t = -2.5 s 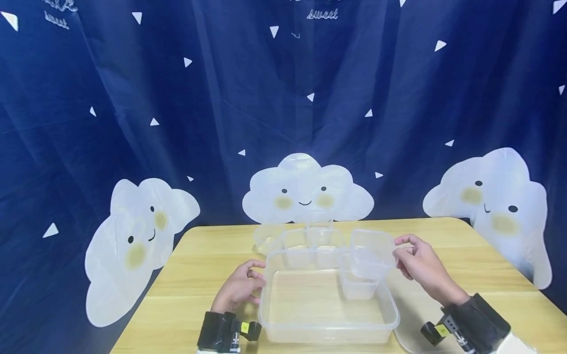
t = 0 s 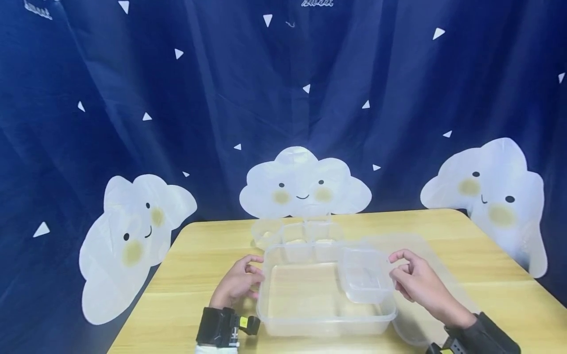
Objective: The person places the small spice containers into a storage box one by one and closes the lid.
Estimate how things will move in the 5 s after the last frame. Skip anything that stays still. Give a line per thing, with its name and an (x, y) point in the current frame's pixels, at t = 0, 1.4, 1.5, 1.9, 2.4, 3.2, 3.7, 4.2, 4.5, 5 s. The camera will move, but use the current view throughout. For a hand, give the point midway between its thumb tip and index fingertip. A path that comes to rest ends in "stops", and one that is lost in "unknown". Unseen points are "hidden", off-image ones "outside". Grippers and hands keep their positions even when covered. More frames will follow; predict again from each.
small clear plastic spice container: (367, 274) (366, 287) (366, 288) (367, 290) (366, 292) (365, 296) stops
right hand: (391, 269) (390, 280) (389, 280) (389, 282) (388, 284) (382, 287) (380, 288) (380, 288) (380, 292) (382, 299)

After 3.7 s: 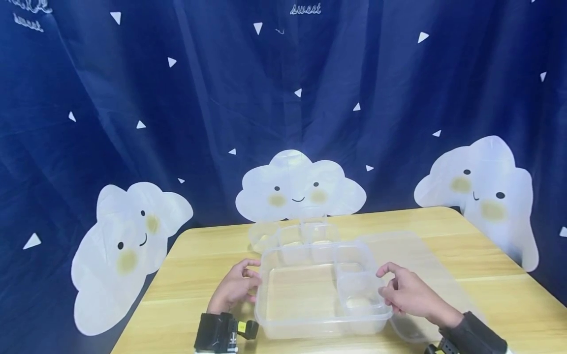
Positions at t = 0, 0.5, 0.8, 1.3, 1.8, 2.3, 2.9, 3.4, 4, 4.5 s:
right hand: (375, 287) (375, 287) (375, 290) (377, 298) (381, 300) (383, 300) (381, 288) (380, 268) (383, 259) (381, 262)

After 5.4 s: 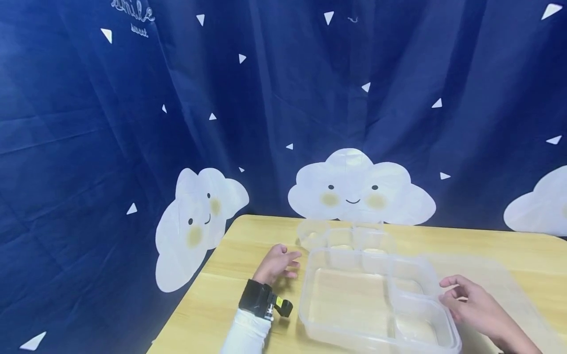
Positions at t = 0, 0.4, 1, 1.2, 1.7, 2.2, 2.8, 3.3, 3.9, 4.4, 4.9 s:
left hand: (293, 254) (297, 248) (299, 238) (299, 238) (303, 237) (301, 235) (302, 235) (300, 233) (295, 228) (294, 225) (295, 222)

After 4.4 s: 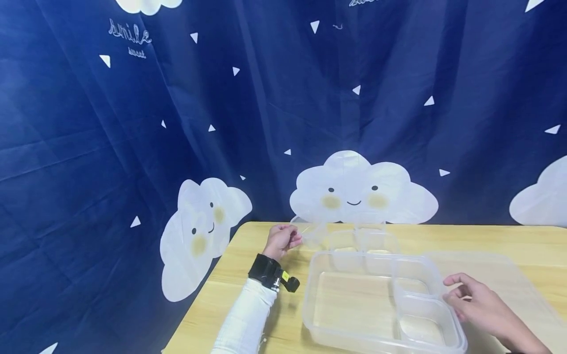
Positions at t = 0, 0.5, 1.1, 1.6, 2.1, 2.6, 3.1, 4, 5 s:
small clear plastic spice container: (308, 231) (310, 230) (313, 232) (319, 235) (322, 237) (325, 241) (327, 248) (332, 257) (332, 265)
left hand: (294, 229) (295, 226) (297, 226) (300, 228) (303, 233) (306, 236) (309, 241) (312, 248) (314, 253)

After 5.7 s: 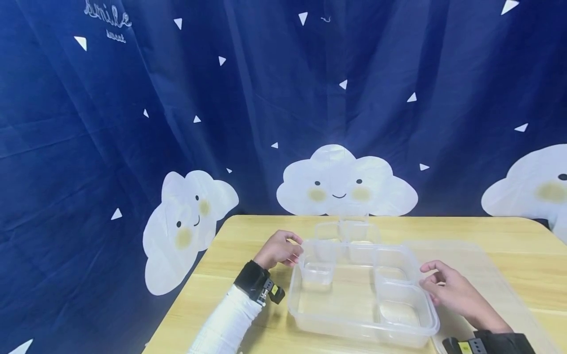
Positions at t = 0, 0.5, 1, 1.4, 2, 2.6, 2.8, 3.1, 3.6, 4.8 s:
left hand: (301, 250) (303, 253) (304, 254) (304, 255) (303, 253) (303, 253) (303, 254) (301, 253) (303, 255) (312, 260)

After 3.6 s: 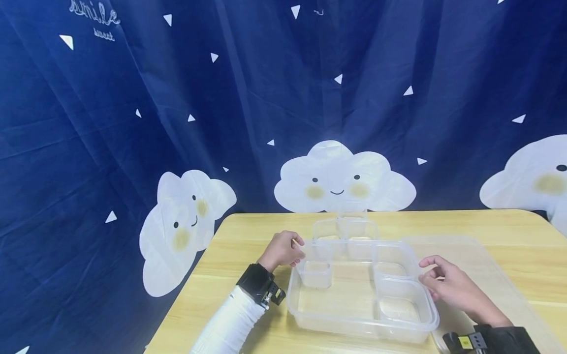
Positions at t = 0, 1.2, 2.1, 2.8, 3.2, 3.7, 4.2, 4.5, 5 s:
left hand: (301, 253) (310, 258) (308, 241) (309, 225) (310, 222) (310, 227) (313, 234) stops

